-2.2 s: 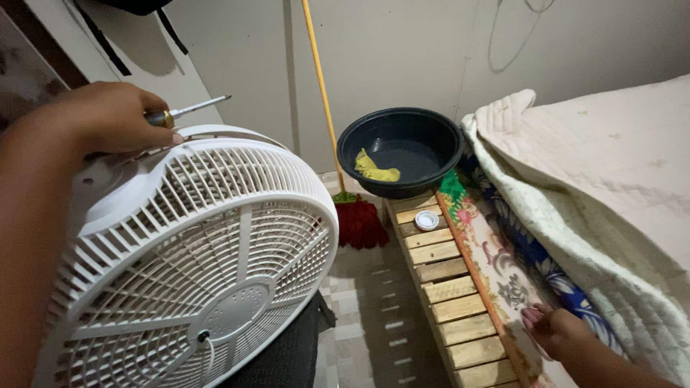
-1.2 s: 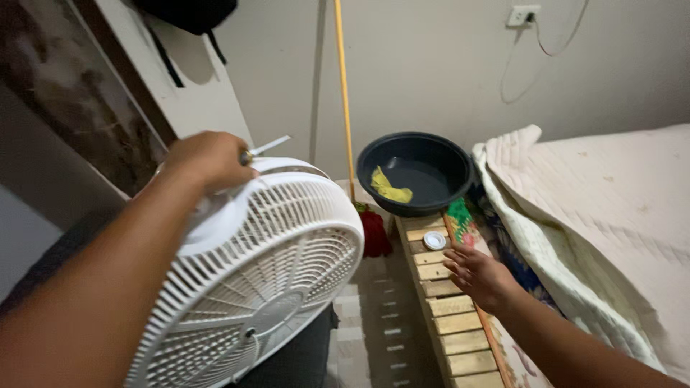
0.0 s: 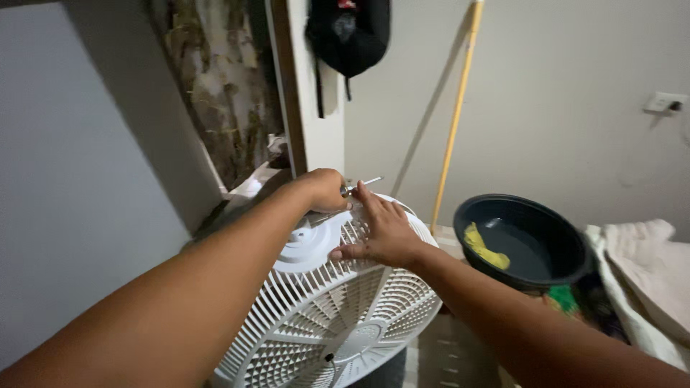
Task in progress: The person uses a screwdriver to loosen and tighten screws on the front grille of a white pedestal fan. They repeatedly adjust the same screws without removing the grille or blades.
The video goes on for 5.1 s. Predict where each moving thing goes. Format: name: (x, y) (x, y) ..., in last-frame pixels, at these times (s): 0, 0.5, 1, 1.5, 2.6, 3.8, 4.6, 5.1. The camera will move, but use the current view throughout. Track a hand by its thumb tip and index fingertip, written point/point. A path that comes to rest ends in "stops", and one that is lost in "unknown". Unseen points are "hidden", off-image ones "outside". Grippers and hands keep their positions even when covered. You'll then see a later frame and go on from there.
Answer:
white plastic fan: (329, 302) (307, 308) (332, 295) (328, 299) (336, 299) (347, 292) (352, 294) (353, 290)
yellow and black screwdriver: (351, 189) (291, 171) (264, 220) (258, 218) (221, 240) (333, 241) (331, 257) (337, 246)
left hand: (347, 210)/(342, 192) (294, 190)/(281, 194) (280, 242)/(272, 212) (271, 234)/(270, 227) (232, 261)/(226, 233) (340, 251)/(323, 240) (333, 240)/(342, 252) (337, 225)/(344, 241)
right hand: (336, 260)/(363, 182) (296, 275)/(311, 202) (348, 240)/(365, 188) (330, 214)/(349, 192) (404, 214)/(422, 217) (375, 207)/(377, 200) (370, 213)/(369, 201) (355, 216)/(365, 198)

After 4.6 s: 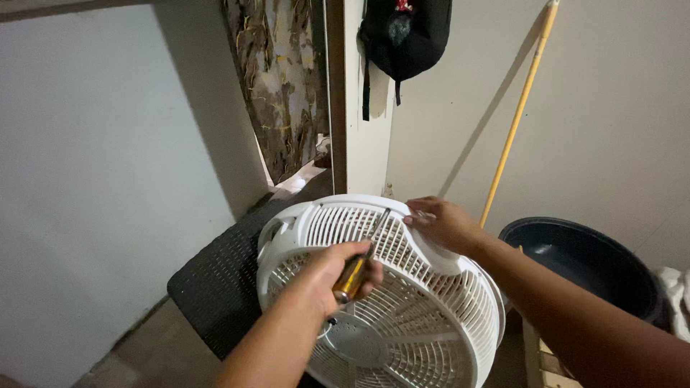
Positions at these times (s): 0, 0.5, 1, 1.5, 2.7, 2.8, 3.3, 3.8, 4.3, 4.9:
left hand: (366, 242)/(374, 255) (372, 228)/(377, 244) (364, 285)/(343, 251) (362, 250)/(361, 269) (357, 239)/(370, 262) (382, 258)/(363, 264) (367, 245)/(365, 269) (353, 257)/(370, 273) (371, 260)/(359, 272) (365, 256)/(364, 269)
right hand: (408, 221)/(409, 209) (391, 222)/(405, 205) (385, 219)/(412, 209) (384, 226)/(412, 209) (387, 224)/(414, 209) (390, 224)/(413, 213) (384, 226)/(411, 212) (384, 228)/(412, 213) (381, 227)/(409, 211) (390, 219)/(409, 211)

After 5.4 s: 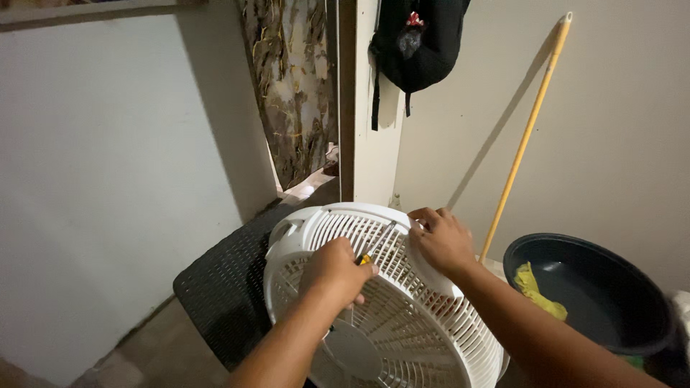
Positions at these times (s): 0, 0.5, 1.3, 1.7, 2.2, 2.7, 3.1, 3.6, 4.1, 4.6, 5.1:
yellow and black screwdriver: (364, 261) (367, 260) (369, 264) (367, 268) (369, 269) (365, 274) (367, 278) (367, 274) (366, 272) (367, 273) (370, 266)
left hand: (373, 270)/(354, 271) (379, 265)/(361, 272) (384, 269)/(376, 271) (366, 250)/(378, 271) (383, 253)/(384, 264) (374, 247)/(381, 263) (377, 309)/(352, 271) (359, 267)/(366, 282) (351, 266)/(362, 283) (353, 264)/(367, 275) (375, 267)/(359, 270)
right hand: (412, 224)/(414, 219) (412, 227)/(413, 218) (412, 232)/(414, 219) (410, 231)/(415, 222) (405, 232)/(414, 221) (386, 234)/(417, 227) (389, 232)/(419, 224) (389, 233)/(419, 226) (386, 235)/(418, 224) (413, 234)/(402, 221) (416, 233)/(411, 214)

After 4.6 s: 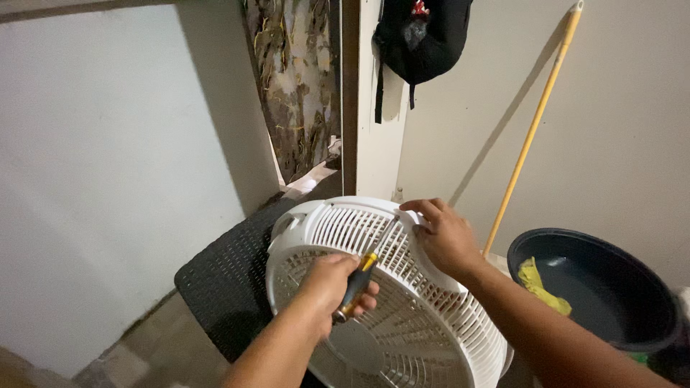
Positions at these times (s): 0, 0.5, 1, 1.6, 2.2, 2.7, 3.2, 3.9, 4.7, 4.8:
yellow and black screwdriver: (367, 266) (370, 259) (371, 254) (371, 259) (371, 258) (372, 260) (372, 261) (368, 265) (361, 202) (365, 197)
left hand: (353, 257)/(366, 268) (376, 260)/(359, 263) (375, 266)/(355, 265) (381, 263)/(364, 267) (381, 264)/(359, 264) (383, 256)/(370, 259) (383, 253)/(364, 263) (377, 257)/(365, 264) (370, 214)/(353, 201) (374, 209)/(359, 193)
right hand: (413, 228)/(402, 214) (417, 227)/(412, 207) (416, 226)/(407, 211) (413, 229)/(398, 218) (419, 229)/(396, 217) (415, 227)/(404, 207) (415, 226)/(410, 211) (415, 227)/(407, 209) (400, 221)/(407, 215) (400, 222)/(408, 217)

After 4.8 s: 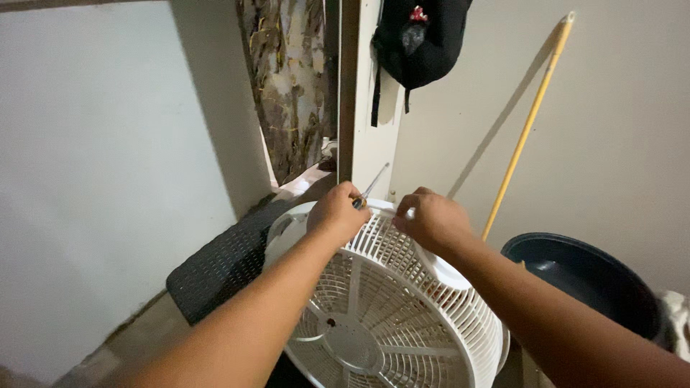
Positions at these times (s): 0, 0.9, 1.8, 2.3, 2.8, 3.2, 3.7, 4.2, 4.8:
white plastic fan: (383, 302) (356, 300) (357, 316) (377, 324) (391, 326) (382, 325) (372, 315) (361, 307) (356, 304)
yellow and black screwdriver: (361, 200) (389, 209) (441, 250) (442, 243) (441, 243) (438, 245) (432, 248) (434, 238) (393, 215)
left hand: (370, 212)/(356, 196) (390, 224)/(385, 214) (446, 274)/(437, 246) (442, 270)/(437, 251) (441, 271)/(443, 250) (435, 274)/(435, 253) (436, 271)/(428, 248) (434, 257)/(429, 243) (401, 223)/(394, 218)
right hand: (396, 226)/(403, 221) (439, 209)/(432, 209) outside outside outside outside outside (504, 308)/(491, 287) (410, 243)/(413, 234)

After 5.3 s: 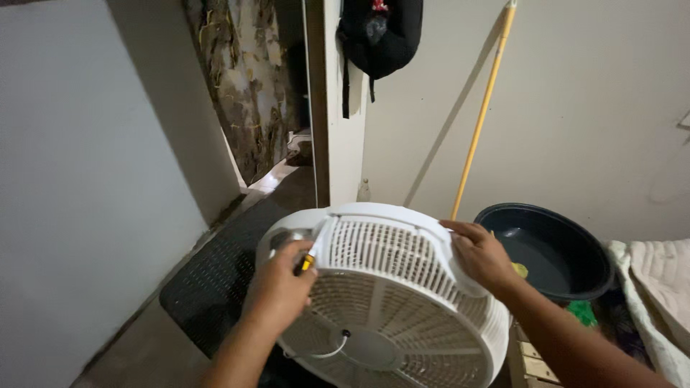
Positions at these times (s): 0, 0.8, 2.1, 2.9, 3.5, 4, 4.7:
white plastic fan: (377, 302) (382, 297) (389, 294) (391, 294) (380, 291) stops
yellow and black screwdriver: (309, 259) (331, 248) (351, 253) (363, 269) (357, 270) (348, 255) (345, 252)
left hand: (317, 269)/(309, 244) (334, 255)/(332, 237) (363, 259)/(343, 262) (378, 270)/(363, 274) (353, 249)/(369, 273) (359, 258)/(349, 276) (358, 255)/(339, 257)
right hand: (453, 234)/(441, 224) (378, 219)/(394, 208) (398, 214)/(410, 206) (399, 219)/(415, 210) (392, 214)/(397, 204) (388, 214)/(390, 199) (387, 215)/(388, 203)

